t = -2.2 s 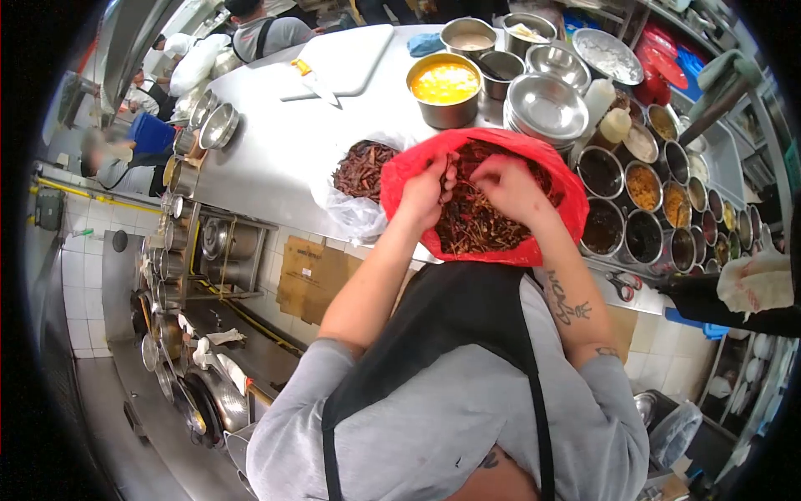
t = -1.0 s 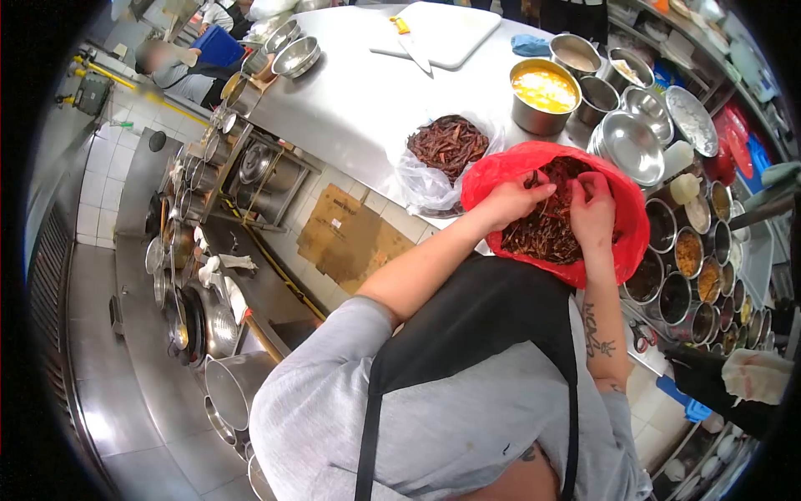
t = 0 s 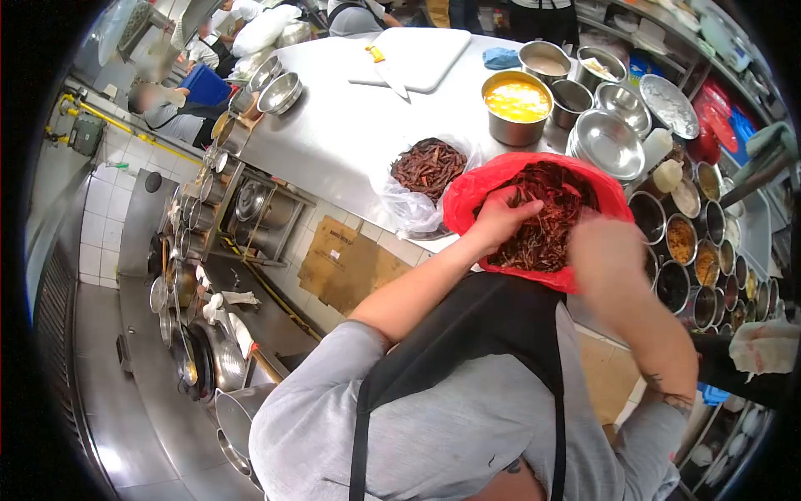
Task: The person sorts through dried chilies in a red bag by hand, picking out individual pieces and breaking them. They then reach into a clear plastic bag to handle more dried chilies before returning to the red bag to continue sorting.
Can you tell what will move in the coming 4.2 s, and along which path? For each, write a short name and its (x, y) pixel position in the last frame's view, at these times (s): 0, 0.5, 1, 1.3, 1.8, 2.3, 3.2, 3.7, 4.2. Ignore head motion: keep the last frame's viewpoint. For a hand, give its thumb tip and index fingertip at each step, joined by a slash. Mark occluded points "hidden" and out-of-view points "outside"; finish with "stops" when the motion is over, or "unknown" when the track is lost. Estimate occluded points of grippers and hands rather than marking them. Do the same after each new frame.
left hand: (541, 197)/(538, 197) (538, 192)/(536, 195) (531, 192)/(534, 201) (513, 182)/(516, 192) (510, 181)/(511, 193) (525, 190)/(526, 198) (525, 188)/(522, 192) (534, 192)/(533, 191) (537, 195)/(536, 200)
right hand: (558, 242)/(557, 237) (543, 214)/(545, 214) (547, 206)/(547, 211) (524, 237)/(519, 226) (542, 239)/(538, 232) (551, 209)/(556, 177) (543, 206)/(541, 197) (542, 197)/(536, 167) (541, 197)/(543, 166)

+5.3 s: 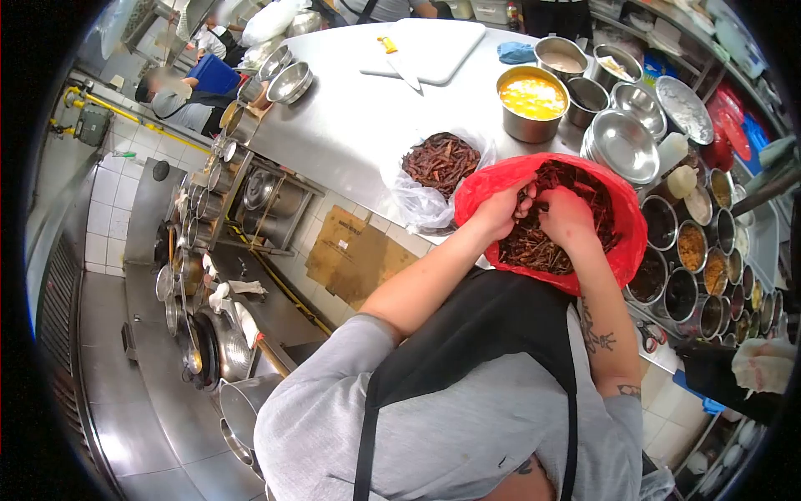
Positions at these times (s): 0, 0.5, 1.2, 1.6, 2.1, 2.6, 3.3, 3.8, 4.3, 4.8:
handful of dried chilies: (522, 199) (524, 190) (538, 203) (524, 216) (526, 192) (532, 205) (535, 208) (526, 209) (529, 215) (535, 209)
left hand: (529, 176)/(531, 184) (544, 187)/(540, 200) (552, 213)/(549, 205) (535, 190)/(539, 197) (550, 197)/(548, 200) (547, 189)/(543, 199) (548, 183)/(550, 197) (531, 183)/(534, 191) (539, 187)/(539, 202) (562, 218)/(557, 221)
right hand: (540, 216)/(540, 200) (563, 195)/(564, 181) (560, 199)/(560, 194) (584, 207)/(588, 185) (569, 196)/(571, 195) (557, 199)/(558, 192) (558, 198)/(557, 203) (585, 206)/(591, 194) (585, 245)/(586, 221) (592, 241)/(588, 232)

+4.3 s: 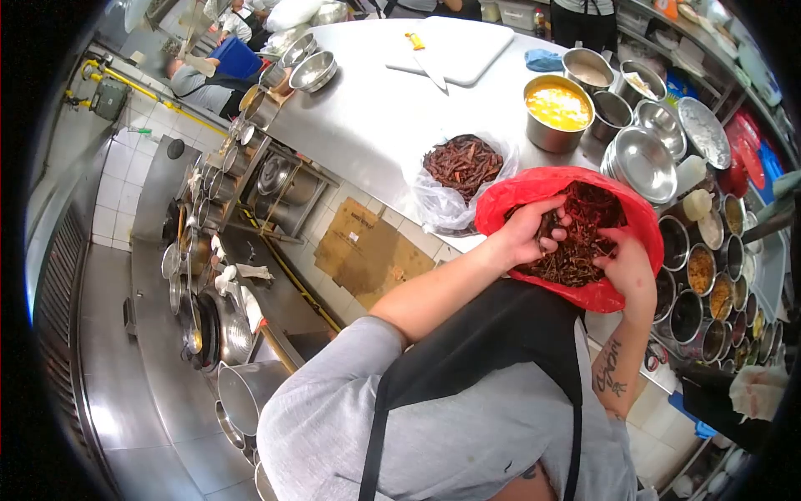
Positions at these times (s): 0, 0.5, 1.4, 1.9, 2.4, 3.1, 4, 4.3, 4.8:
handful of dried chilies: (548, 224) (555, 219) (584, 248) (561, 225) (524, 193) (461, 143) hidden hidden hidden
left hand: (560, 198)/(559, 213) (580, 231)/(575, 233) (585, 253)/(589, 240) (595, 282)/(601, 270) (552, 186)/(544, 203) (467, 142)/(458, 129) (564, 246)/(569, 189) (562, 246)/(567, 203) (565, 216)/(567, 211)
right hand: (600, 260)/(602, 235) (606, 256)/(603, 246) (602, 243)/(603, 244) (608, 266)/(607, 267) (603, 238)/(601, 238) (586, 227)/(587, 221) (572, 217)/(578, 194) (576, 224)/(577, 208) (586, 202)/(590, 192)

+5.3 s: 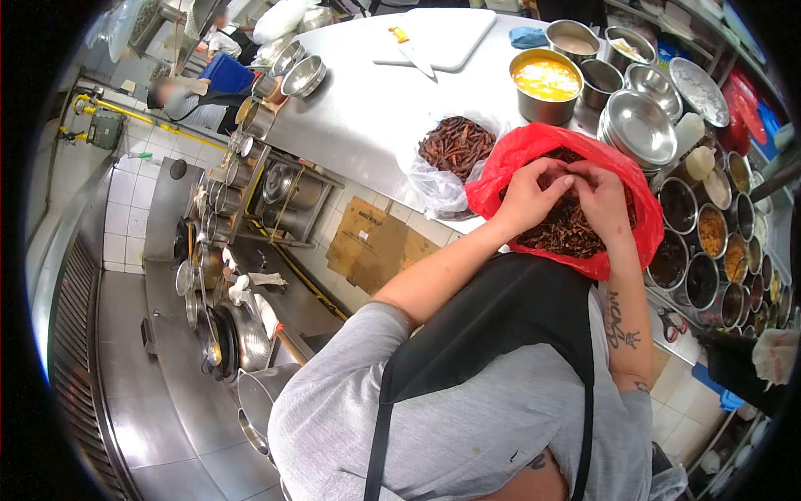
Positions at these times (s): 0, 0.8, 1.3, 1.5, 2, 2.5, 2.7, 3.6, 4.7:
small bunch of dried chilies: (548, 180) (546, 172) (557, 193) (554, 190) (552, 169) (560, 179) (564, 176) (539, 167) (555, 181)
left hand: (568, 180)/(565, 174) (553, 172)/(554, 162) (566, 204)/(565, 187) (567, 199)/(565, 187) (574, 173)/(573, 163) (574, 187)/(574, 180) (577, 189)/(574, 179) (561, 168)/(559, 175) (565, 161)/(566, 168)
right hand: (575, 177)/(571, 170) (580, 180)/(586, 158) (576, 184)/(578, 178) (569, 180)/(571, 174) (574, 179)/(572, 177) (578, 179)/(579, 180) (579, 178)/(578, 179) (588, 186)/(587, 183) (577, 174)/(578, 173)

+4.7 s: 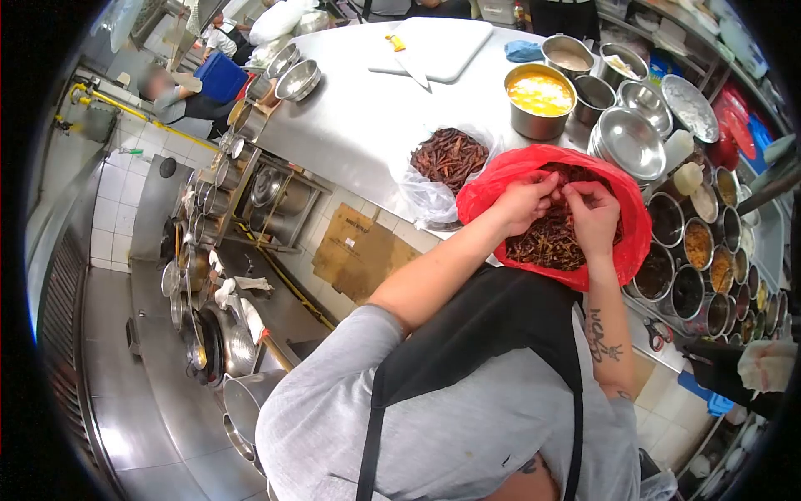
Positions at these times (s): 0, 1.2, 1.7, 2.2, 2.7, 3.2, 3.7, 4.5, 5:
small bunch of dried chilies: (546, 195) (527, 200) (530, 200) (537, 204) (527, 190) (527, 197) (521, 198) (532, 193) (535, 195)
left hand: (556, 176)/(557, 183) (538, 178)/(544, 181) (538, 174)/(551, 178) (539, 177)/(554, 177) (527, 164)/(541, 161) (532, 168)/(539, 178) (529, 170)/(535, 178) (555, 189)/(550, 196) (559, 198)/(554, 197)
right hand: (568, 189)/(568, 188) (573, 197)/(576, 194) (579, 187)/(578, 182) (552, 204)/(551, 200) (569, 193)/(570, 182) (562, 223)/(564, 212) (565, 219)/(567, 211) (568, 198)/(571, 195) (566, 206)/(568, 192)

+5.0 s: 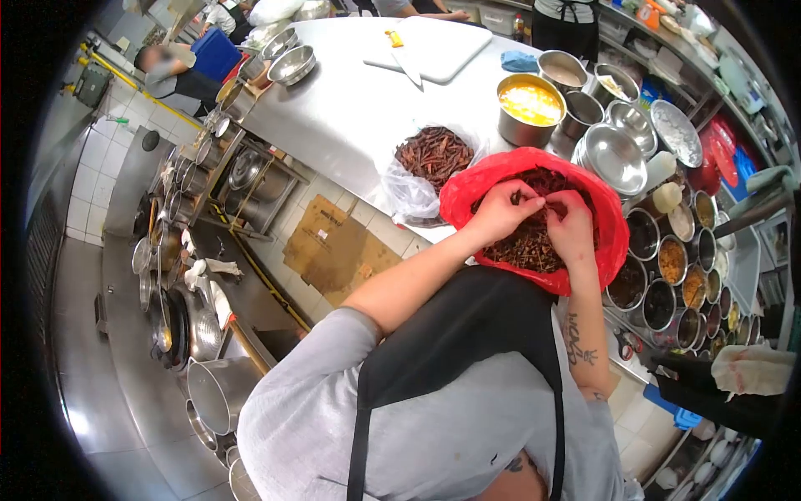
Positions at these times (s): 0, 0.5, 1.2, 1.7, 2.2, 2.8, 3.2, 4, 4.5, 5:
small bunch of dried chilies: (517, 198) (528, 212) (535, 223) (529, 207) (528, 206) (523, 202) (524, 220) (517, 207) (521, 182) (511, 179)
left hand: (540, 202)/(535, 201) (530, 218)/(531, 208) (534, 233)/(533, 221) (541, 218)/(539, 211) (542, 204)/(539, 217) (543, 200)/(543, 202) (524, 194)/(531, 209) (530, 209)/(535, 208) (536, 190)/(536, 191) (534, 176)/(534, 188)
right hand: (546, 211)/(550, 198) (536, 227)/(541, 214) (557, 219)/(556, 208) (551, 218)/(551, 208) (548, 203)/(549, 197) (550, 207)/(549, 204) (542, 218)/(544, 219) (556, 222)/(557, 217) (549, 194)/(551, 183) (541, 202)/(543, 177)

